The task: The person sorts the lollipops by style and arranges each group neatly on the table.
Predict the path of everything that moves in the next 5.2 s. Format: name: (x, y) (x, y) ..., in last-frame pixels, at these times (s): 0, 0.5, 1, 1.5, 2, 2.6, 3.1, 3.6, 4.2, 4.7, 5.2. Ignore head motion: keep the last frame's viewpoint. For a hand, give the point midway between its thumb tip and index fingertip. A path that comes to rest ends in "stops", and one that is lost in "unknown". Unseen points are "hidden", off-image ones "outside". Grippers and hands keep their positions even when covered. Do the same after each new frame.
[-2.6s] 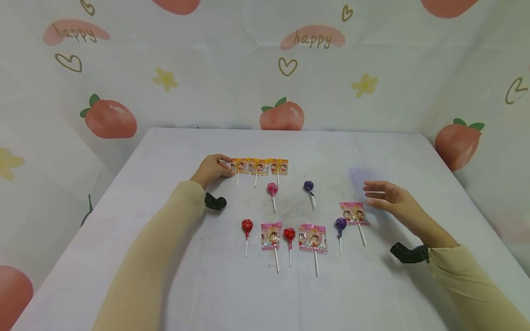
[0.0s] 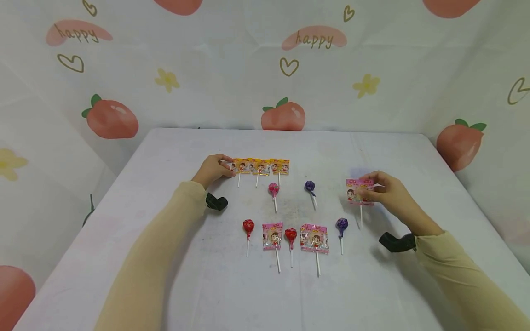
flat lollipop in pink wrapper: (359, 191) (360, 168) (348, 144) (322, 136) (305, 147) (301, 162) (300, 165) stops
right hand: (358, 186) (359, 162) (347, 137) (323, 129) (308, 141) (305, 155) (305, 160) stops

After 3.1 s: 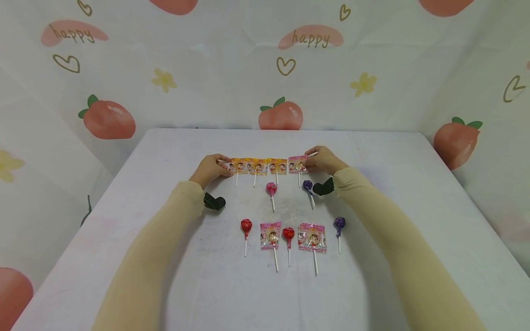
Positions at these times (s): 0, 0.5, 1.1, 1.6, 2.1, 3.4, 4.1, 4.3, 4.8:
right hand: (302, 159) (302, 160) (302, 161) (302, 162) (302, 160) (305, 206) (303, 233) stops

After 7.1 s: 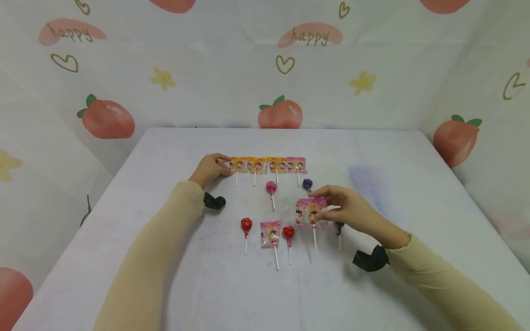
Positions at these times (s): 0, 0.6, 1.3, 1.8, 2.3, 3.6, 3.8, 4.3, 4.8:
flat lollipop in pink wrapper: (311, 213) (325, 159) (320, 151) (318, 162) stops
right hand: (310, 209) (328, 153) (324, 145) (324, 154) (322, 157) (321, 159) (321, 159) (318, 148) (292, 169)

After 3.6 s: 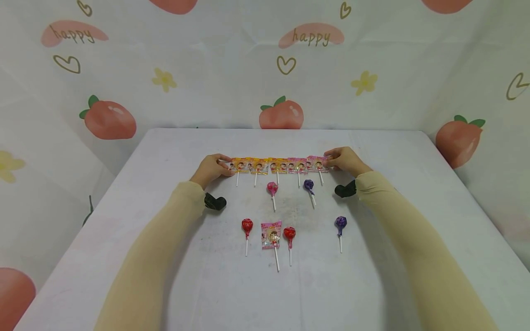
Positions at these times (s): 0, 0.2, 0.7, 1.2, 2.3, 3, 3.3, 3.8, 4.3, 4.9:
flat lollipop in pink wrapper: (272, 235) (272, 235) (272, 235) (272, 235) (272, 235) (273, 236) (273, 234) (271, 231) (268, 229) (271, 221)
right hand: (322, 160) (323, 160) (319, 148) (293, 170) (271, 233) (271, 236) (272, 233) (269, 228) (266, 225) (269, 217)

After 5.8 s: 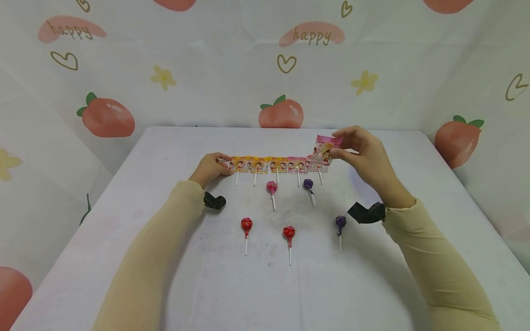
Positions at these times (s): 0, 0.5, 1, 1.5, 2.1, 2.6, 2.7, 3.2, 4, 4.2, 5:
flat lollipop in pink wrapper: (326, 150) (342, 147) (346, 155) (340, 161) (337, 162) stops
left hand: (228, 166) (228, 166) (228, 166) (228, 166) (228, 166) (228, 166) (228, 166) (228, 167) (233, 159) (243, 156) (270, 185)
right hand: (331, 144) (345, 139) (348, 148) (342, 153) (337, 155) stops

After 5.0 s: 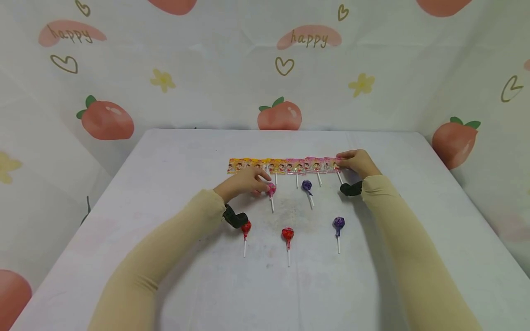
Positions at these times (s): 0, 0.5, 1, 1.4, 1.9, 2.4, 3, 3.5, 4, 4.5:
round pink lollipop: (271, 189) (271, 189) (272, 190) (268, 178) (256, 183) (257, 196) stops
left hand: (268, 186) (269, 188) (269, 190) (265, 178) (252, 183) (254, 197) stops
right hand: (336, 159) (336, 159) (336, 160) (336, 159) (336, 159) (336, 159) (336, 159) (337, 157) (323, 144) (285, 202)

